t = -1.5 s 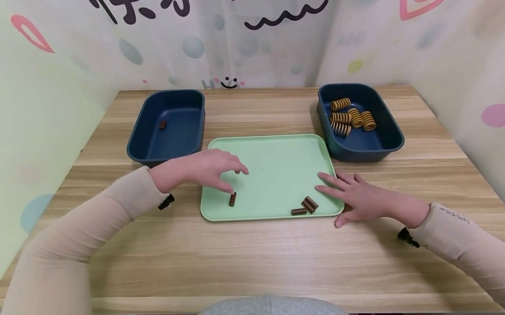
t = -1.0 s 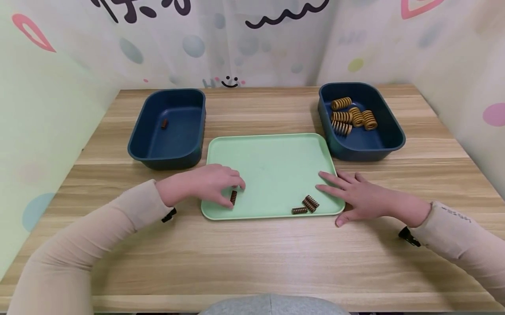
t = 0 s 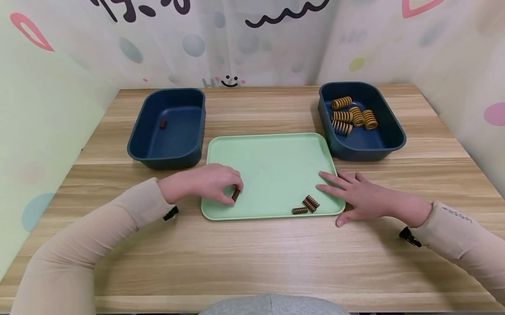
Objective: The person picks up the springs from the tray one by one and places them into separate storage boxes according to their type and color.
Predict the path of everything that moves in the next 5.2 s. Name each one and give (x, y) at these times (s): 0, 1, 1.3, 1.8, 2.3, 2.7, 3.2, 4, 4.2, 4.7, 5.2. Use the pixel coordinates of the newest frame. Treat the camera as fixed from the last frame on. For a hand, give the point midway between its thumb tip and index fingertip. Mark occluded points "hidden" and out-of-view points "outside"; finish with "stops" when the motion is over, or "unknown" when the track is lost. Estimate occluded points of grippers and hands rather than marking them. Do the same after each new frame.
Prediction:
small brown spring: (236, 195) (233, 168) (227, 156) (212, 125) (191, 98) (187, 91) (188, 91) (183, 100) (184, 105) (183, 118) (184, 125)
left hand: (235, 200) (233, 171) (228, 158) (213, 128) (194, 99) (190, 94) (191, 93) (187, 101) (188, 107) (185, 120) (186, 126)

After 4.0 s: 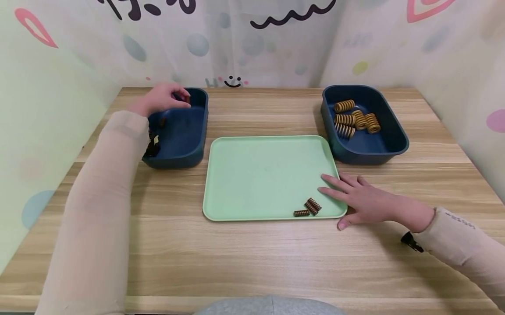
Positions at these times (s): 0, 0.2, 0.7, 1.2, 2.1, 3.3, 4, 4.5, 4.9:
small brown spring: (187, 100) (188, 105) (186, 117) (188, 124) (192, 126) stops
left hand: (190, 101) (191, 106) (188, 119) (189, 125) (191, 110) (273, 141) (296, 199) (301, 213) (302, 214)

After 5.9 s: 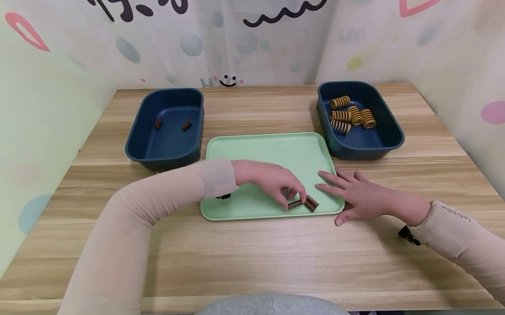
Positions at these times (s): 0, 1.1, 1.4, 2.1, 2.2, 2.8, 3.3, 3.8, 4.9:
small brown spring: (294, 204) (275, 166) (269, 157) (239, 115) (233, 111) (206, 92) (190, 90) (180, 89) (177, 119)
left hand: (294, 206) (276, 169) (269, 158) (239, 117) (234, 113) (207, 94) (191, 91) (182, 91) (178, 121)

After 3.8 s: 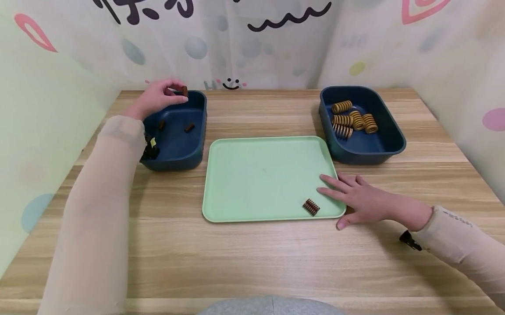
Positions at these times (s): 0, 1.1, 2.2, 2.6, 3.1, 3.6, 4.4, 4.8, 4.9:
small brown spring: (185, 91) (181, 121) (189, 122) stops
left hand: (186, 93) (182, 122) (199, 102) (233, 102) (273, 139) (296, 176) (311, 208) stops

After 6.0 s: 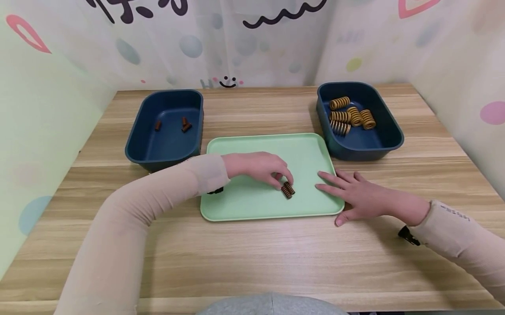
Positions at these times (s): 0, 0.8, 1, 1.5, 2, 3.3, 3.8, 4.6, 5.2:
small brown spring: (286, 192) (282, 191) (281, 191) (274, 184) (273, 174) (267, 156) (249, 127) (206, 102) (184, 100)
left hand: (285, 188) (281, 195) (280, 194) (276, 187) (271, 176) (266, 158) (249, 129) (207, 103) (186, 100)

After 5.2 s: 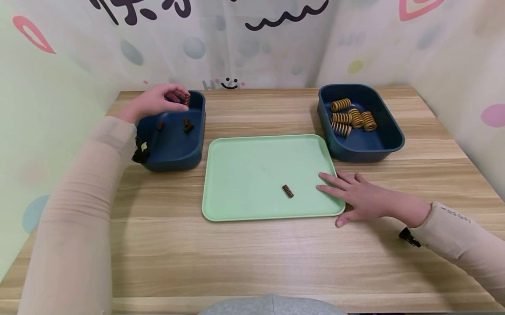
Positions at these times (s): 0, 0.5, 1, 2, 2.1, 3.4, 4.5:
small brown spring: (187, 101) (183, 99) (180, 115) (179, 127) (179, 127) (167, 126) (167, 126)
left hand: (188, 101) (185, 101) (182, 117) (178, 127) (178, 126) (223, 115) (279, 169)

